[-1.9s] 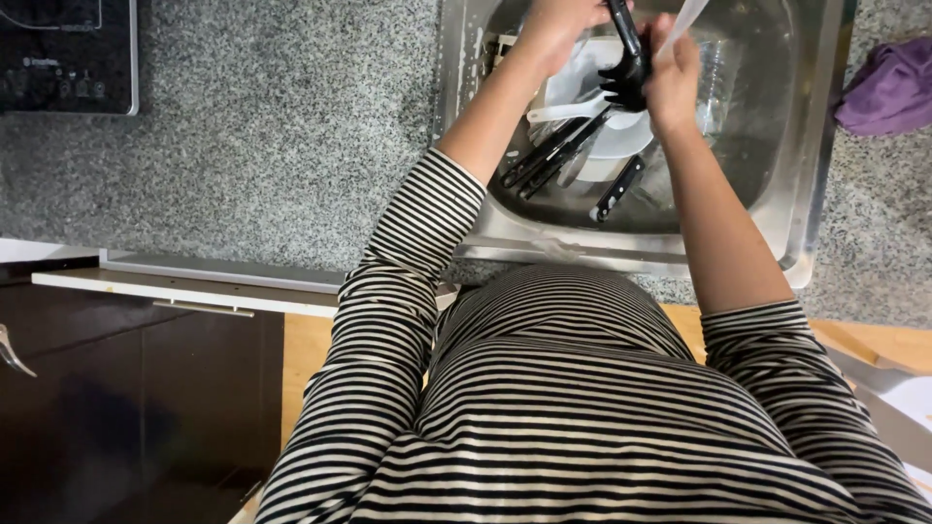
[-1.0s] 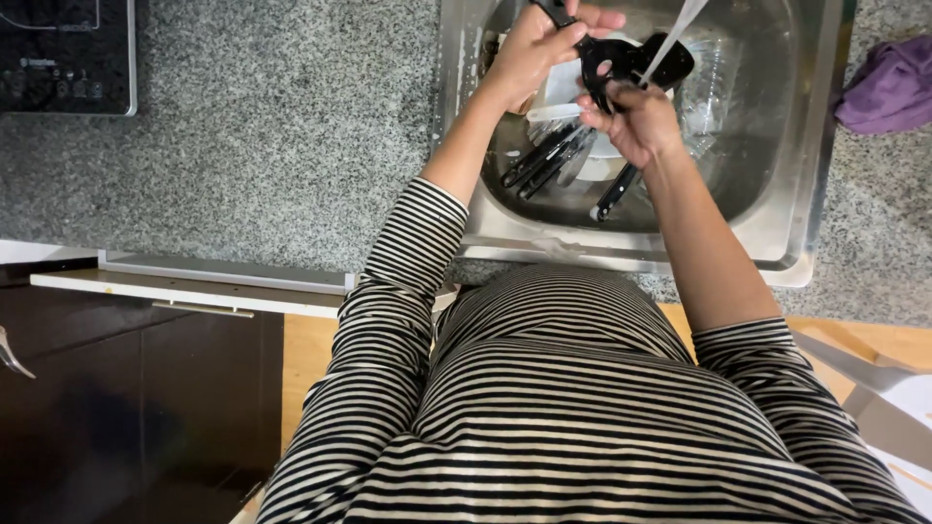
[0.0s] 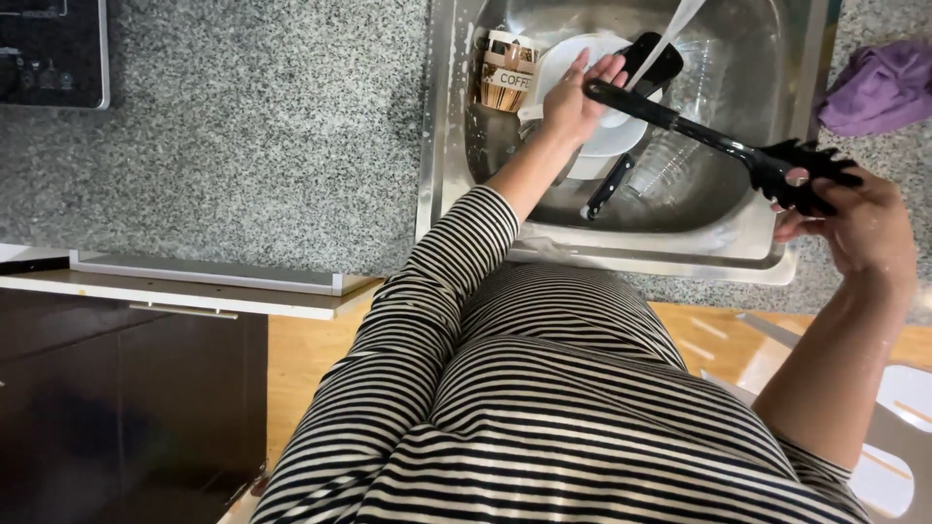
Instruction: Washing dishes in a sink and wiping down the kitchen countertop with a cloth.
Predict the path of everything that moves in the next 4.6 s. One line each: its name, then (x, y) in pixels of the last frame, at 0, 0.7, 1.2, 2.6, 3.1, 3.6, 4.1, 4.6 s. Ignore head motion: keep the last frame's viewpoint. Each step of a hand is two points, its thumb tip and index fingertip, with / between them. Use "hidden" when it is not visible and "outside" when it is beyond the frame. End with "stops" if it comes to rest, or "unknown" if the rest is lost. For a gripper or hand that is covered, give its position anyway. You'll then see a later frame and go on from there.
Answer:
black pasta server: (721, 143) (579, 71) (563, 141) hidden hidden hidden (214, 314) (241, 231)
white drawer with metal handle: (201, 285) (201, 285) (201, 285) (215, 256) (215, 282) (184, 302) stops
left hand: (586, 70)/(594, 51) (590, 37)/(594, 30) (584, 126)/(621, 89) (216, 289)/(229, 288) (215, 339)/(222, 341) (158, 335)/(146, 331) (292, 281)/(300, 269) (277, 244)/(270, 223)
right hand: (817, 185)/(800, 181) (632, 120)/(634, 98) (587, 161)/(582, 135) unknown

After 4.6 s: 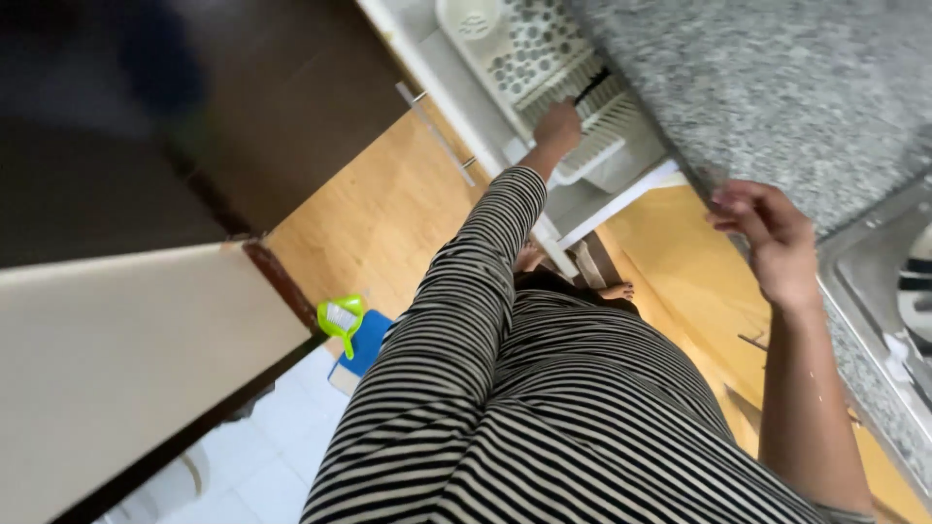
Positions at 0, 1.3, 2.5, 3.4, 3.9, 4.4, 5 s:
black pasta server: (587, 90) (529, 82) stops
black spatula: (921, 276) (921, 276) (924, 268) outside outside outside outside
left hand: (568, 122)/(575, 98) (580, 190)/(570, 174) outside outside outside outside outside
right hand: (736, 205)/(730, 189) (893, 301)/(886, 290) outside outside outside outside outside

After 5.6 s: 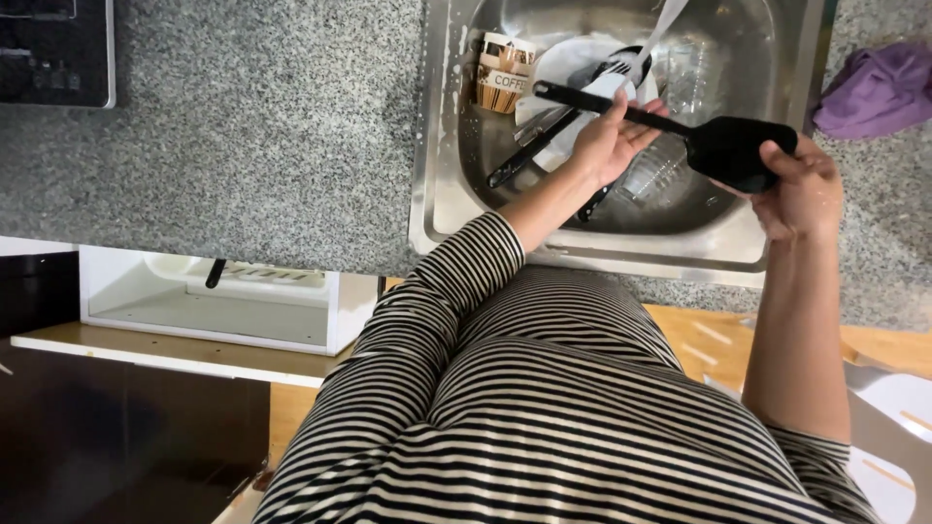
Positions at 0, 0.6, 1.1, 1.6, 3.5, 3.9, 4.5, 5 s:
black spatula: (670, 125) (742, 139) (730, 130) (700, 113) (184, 264) (207, 264) stops
left hand: (619, 90)/(645, 96) (589, 74)/(628, 69) (608, 50)/(618, 63) (637, 44)/(658, 31) (166, 296)/(180, 283) (197, 232)/(173, 225) (389, 108)/(377, 73) (655, 74)/(668, 69)
right hand: (764, 145)/(757, 138) (860, 167)/(867, 149) (882, 181)/(864, 143) (777, 180)/(772, 122) unknown

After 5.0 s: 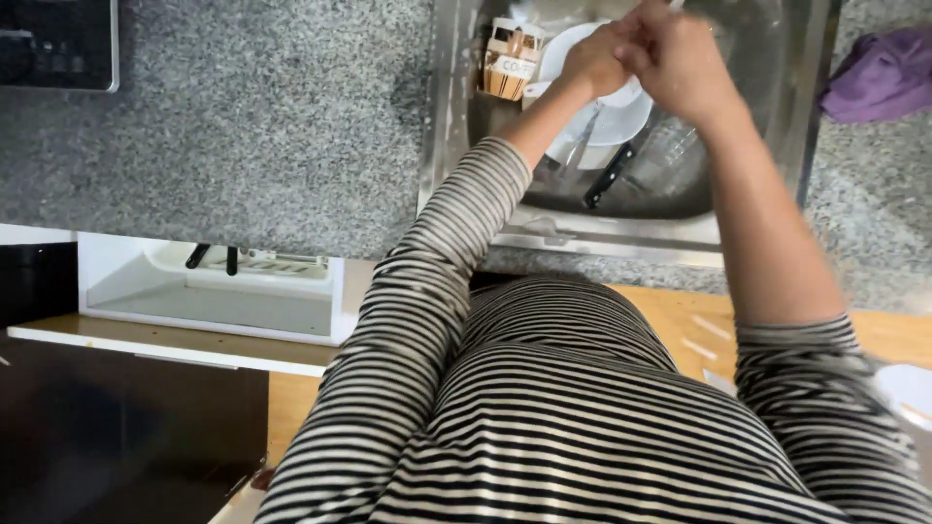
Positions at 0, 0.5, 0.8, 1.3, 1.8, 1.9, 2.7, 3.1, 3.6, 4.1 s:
white rice paddle: (582, 90) (619, 83) (617, 73) (601, 88) (647, 57) (632, 76) (198, 191) (247, 254) hidden hidden
left hand: (641, 49)/(653, 45) (599, 82)/(597, 86) (579, 95)/(583, 92) (591, 97)/(588, 100) (626, 76)/(628, 98) (611, 87)/(615, 107) (262, 187)/(260, 185) (299, 257)/(287, 252) (232, 227)/(225, 212) (137, 207)/(86, 216)
right hand: (624, 52)/(617, 32) (637, 104)/(646, 84) (618, 87)/(646, 69) (633, 34)/(629, 59) (687, 28)/(698, 1) (665, 50)/(674, 41) (579, 77)/(578, 65) (252, 247)/(249, 243) (276, 260)/(294, 242) (220, 241)/(204, 232)

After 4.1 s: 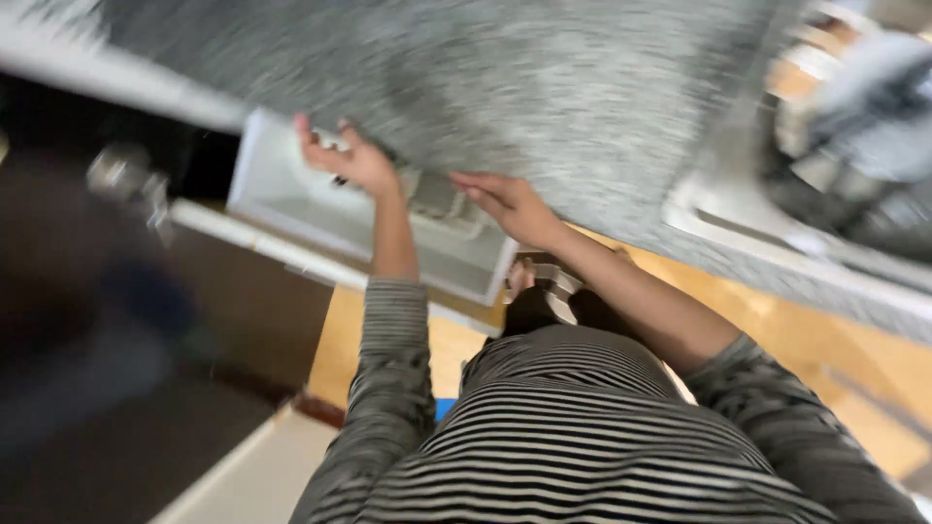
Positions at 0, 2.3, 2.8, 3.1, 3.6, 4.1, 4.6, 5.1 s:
black serving spoon: (831, 118) (831, 118) (831, 118) (834, 119) (913, 105) (918, 116) (894, 70) outside
right hand: (469, 190)/(451, 176) (895, 220)/(898, 217) (848, 270)/(834, 265) outside outside outside outside outside

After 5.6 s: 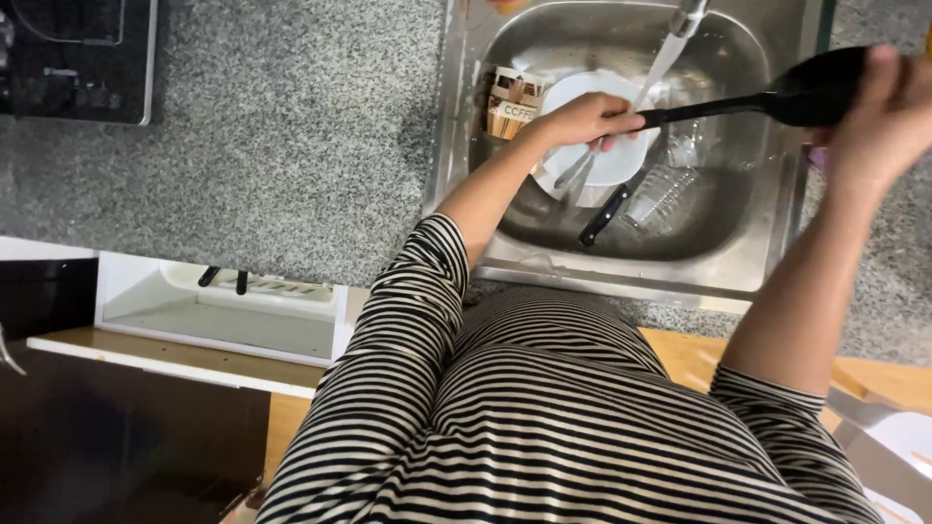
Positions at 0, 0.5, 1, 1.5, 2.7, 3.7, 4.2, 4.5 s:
black serving spoon: (721, 108) (727, 115) (695, 85) (601, 127) (461, 160) (230, 277) stops
left hand: (642, 120)/(633, 135) (664, 131)/(662, 108) (644, 98)/(656, 125) (577, 125)/(557, 134) (419, 182)/(432, 151) (177, 281)/(171, 291) (303, 152)/(279, 126) (592, 129)/(601, 116)
right hand: (885, 49)/(879, 71) (882, 63)/(871, 70) (688, 91)/(748, 60) (678, 108)/(706, 107) (582, 150)/(603, 124) (586, 191)/(588, 185) (657, 96)/(646, 95) (647, 70)/(656, 86)

